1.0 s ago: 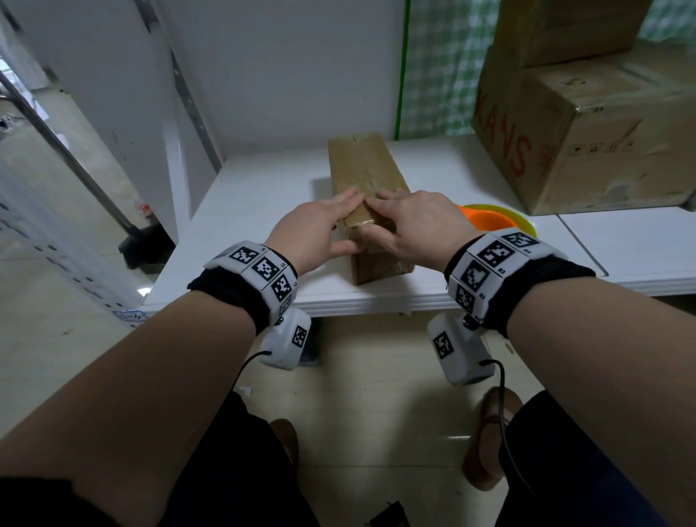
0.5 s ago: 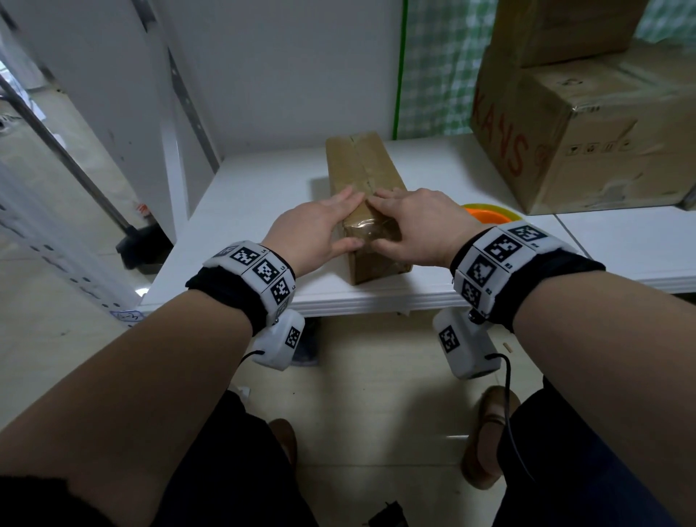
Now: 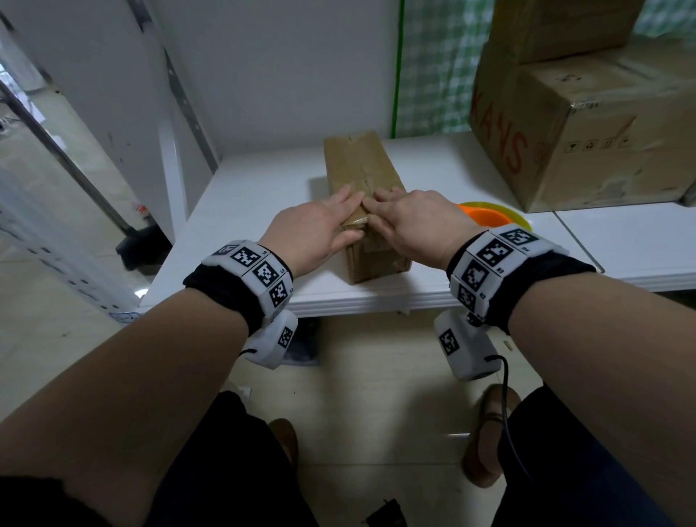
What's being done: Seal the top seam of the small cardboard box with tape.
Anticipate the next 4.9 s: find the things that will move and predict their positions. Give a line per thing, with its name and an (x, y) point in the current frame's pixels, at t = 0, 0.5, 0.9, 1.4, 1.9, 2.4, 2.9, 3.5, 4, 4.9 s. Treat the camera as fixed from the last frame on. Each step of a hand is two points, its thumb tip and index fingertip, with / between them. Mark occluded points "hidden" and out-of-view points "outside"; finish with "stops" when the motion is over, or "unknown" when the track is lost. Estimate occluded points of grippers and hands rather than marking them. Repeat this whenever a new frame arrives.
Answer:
left hand: (360, 229)/(363, 187) (361, 222)/(367, 190) (342, 221)/(345, 201) (378, 220)/(377, 200) (390, 219)/(390, 206) (382, 220)/(385, 219) (372, 221)/(366, 221) (358, 214)/(354, 199) (357, 228)/(354, 201) (372, 232)/(349, 206)
right hand: (369, 216)/(363, 198) (367, 237)/(363, 197) (416, 248)/(369, 193) (402, 234)/(376, 197) (391, 235)/(382, 205) (390, 232)/(380, 202) (383, 221)/(372, 192) (368, 198)/(383, 210) (377, 197)/(382, 201) (380, 207)/(373, 198)

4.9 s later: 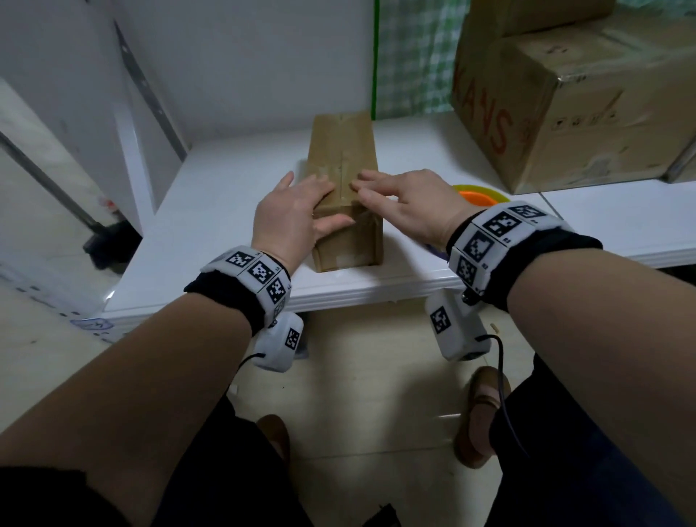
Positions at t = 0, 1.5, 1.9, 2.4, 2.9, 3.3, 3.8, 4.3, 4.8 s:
small long cardboard box: (344, 189) (347, 189) (349, 180) (349, 187) outside (619, 24) (582, 31) (587, 19) (587, 19)
orange tape dispenser with yellowish tape roll: (474, 203) (474, 203) (474, 203) (474, 203) (474, 203) (474, 203) (474, 203) (474, 203) (464, 215)
left hand: (355, 221)/(329, 194) (326, 222)/(331, 183) (323, 211)/(333, 185) (328, 148)/(355, 164) (446, 4)/(434, 27) outside/(535, 24) outside (515, 75)/(507, 87) (434, 191)/(441, 188)
right hand: (362, 194)/(354, 184) (365, 216)/(356, 187) (338, 204)/(358, 196) (353, 177)/(392, 164) outside outside (563, 36)/outside (536, 98)/(540, 104) (446, 251)/(456, 226)

